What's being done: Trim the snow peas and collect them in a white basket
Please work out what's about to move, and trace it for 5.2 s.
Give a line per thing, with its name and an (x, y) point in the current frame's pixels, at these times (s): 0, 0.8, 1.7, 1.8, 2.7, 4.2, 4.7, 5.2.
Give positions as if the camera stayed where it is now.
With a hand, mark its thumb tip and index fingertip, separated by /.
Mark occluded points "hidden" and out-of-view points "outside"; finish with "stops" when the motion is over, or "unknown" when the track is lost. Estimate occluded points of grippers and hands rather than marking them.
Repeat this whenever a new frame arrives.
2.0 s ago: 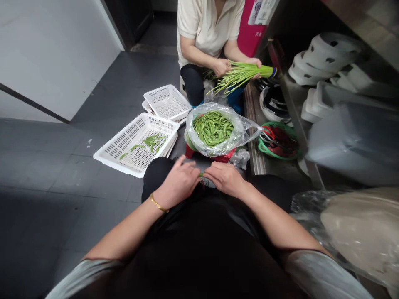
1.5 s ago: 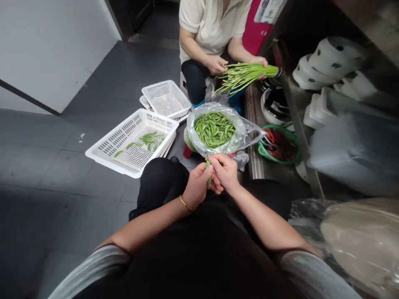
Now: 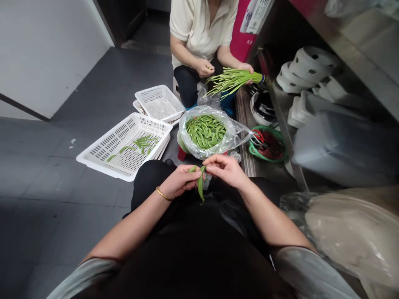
green snow pea pods: (193, 170) (177, 164) (194, 174) (194, 176) (176, 171) (185, 178) (192, 191) (201, 207)
green snow pea pod: (201, 184) (194, 167) (202, 179) (200, 181) (184, 162) hidden hidden hidden
left hand: (203, 172)/(204, 179) (190, 164)/(189, 166) (204, 175)/(202, 178) (205, 180)/(203, 182) (177, 153)/(181, 157) (198, 180)/(196, 178) unknown
right hand: (208, 167)/(206, 165) (208, 174)/(205, 165) (203, 162)/(206, 170) (202, 167)/(205, 176) (213, 175)/(218, 180) unknown

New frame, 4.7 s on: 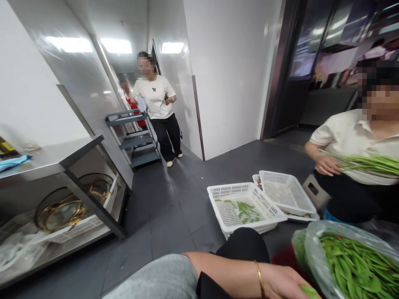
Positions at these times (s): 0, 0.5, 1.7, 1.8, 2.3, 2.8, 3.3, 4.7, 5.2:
green snow pea pods: outside outside (288, 254) (290, 257) (310, 282) (320, 289) (300, 258) (284, 256) (289, 265)
green snow pea pod: hidden hidden hidden hidden outside outside (331, 278) hidden hidden

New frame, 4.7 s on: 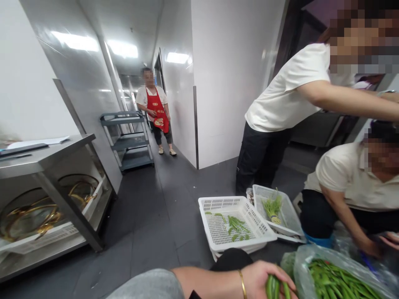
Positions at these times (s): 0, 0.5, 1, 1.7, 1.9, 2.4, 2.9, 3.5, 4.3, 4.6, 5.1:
green snow pea pods: (274, 287) (279, 298) outside (314, 295) outside outside outside (286, 275) (269, 268) (267, 271) outside

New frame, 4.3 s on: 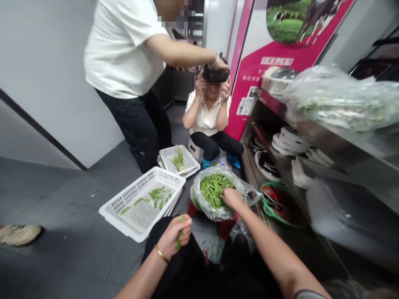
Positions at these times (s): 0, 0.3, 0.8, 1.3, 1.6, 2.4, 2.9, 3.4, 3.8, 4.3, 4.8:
green snow pea pods: (180, 233) (179, 237) (200, 241) (204, 223) (209, 228) (197, 226) (211, 242) (195, 230) (197, 230) (201, 243) (208, 251)
green snow pea pod: hidden hidden hidden (221, 235) (223, 242) (216, 227) (225, 247) hidden hidden hidden hidden
green snow pea pod: hidden hidden hidden hidden hidden hidden hidden hidden (231, 204) (215, 242) (221, 264)
left hand: (192, 221)/(187, 226) (192, 221)/(187, 226) (211, 218)/(213, 220) (224, 220)/(223, 218) (232, 228)/(226, 228) (216, 220)/(212, 220) (225, 247)/(222, 252) (207, 221)/(206, 221) (211, 219)/(210, 223) (216, 232)/(214, 232) (226, 255)/(228, 250)
right hand: (223, 195)/(225, 195) (224, 199)/(225, 200) (233, 207)/(228, 206) (238, 217)/(232, 208) (231, 225)/(230, 226) (223, 233)/(228, 244) (228, 241)/(230, 252) (217, 196)/(222, 197) (228, 202)/(233, 204) (223, 252)/(223, 253) (232, 267)/(235, 281)

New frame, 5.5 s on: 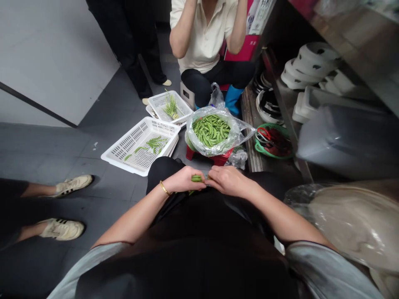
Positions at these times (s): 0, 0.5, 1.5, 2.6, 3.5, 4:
green snow pea pods: (196, 179) (190, 177) (182, 167) (183, 173) (188, 169) (190, 175)
green snow pea pod: hidden hidden hidden (197, 165) (197, 168) (200, 182)
left hand: (207, 188)/(206, 187) (205, 180)/(202, 183) (194, 161)/(194, 162) (195, 159)/(192, 161) (202, 162)/(203, 163) (206, 177)/(204, 176)
right hand: (207, 181)/(212, 182) (202, 182)/(206, 187) (211, 134)/(214, 137) (203, 168)/(204, 170) (221, 156)/(221, 164) (206, 171)/(208, 174)

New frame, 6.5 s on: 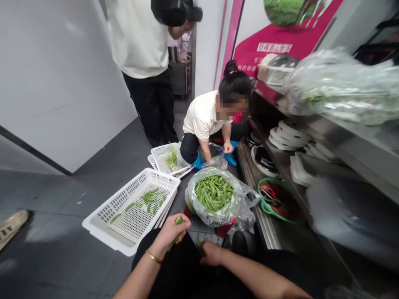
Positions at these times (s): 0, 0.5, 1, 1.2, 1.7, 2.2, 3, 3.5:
green snow pea pods: (178, 227) (184, 278) (196, 270) (197, 274) (193, 267) (196, 257) (187, 260) (139, 218)
green snow pea pod: (199, 242) (209, 266) (219, 276) (218, 277) (209, 261) (213, 243) (197, 267) hidden
left hand: (192, 225)/(187, 227) (200, 254)/(203, 244) (216, 257)/(212, 258) (212, 253)/(218, 256) (209, 248)/(204, 251) (211, 243)/(208, 238) (204, 256)/(202, 256) (145, 209)/(139, 206)
right hand: (198, 268)/(197, 256) outside/(202, 289) outside outside/(221, 297) (211, 280)/(209, 271) (220, 257)/(215, 260) (250, 254)/(245, 249) (217, 204)/(218, 204)

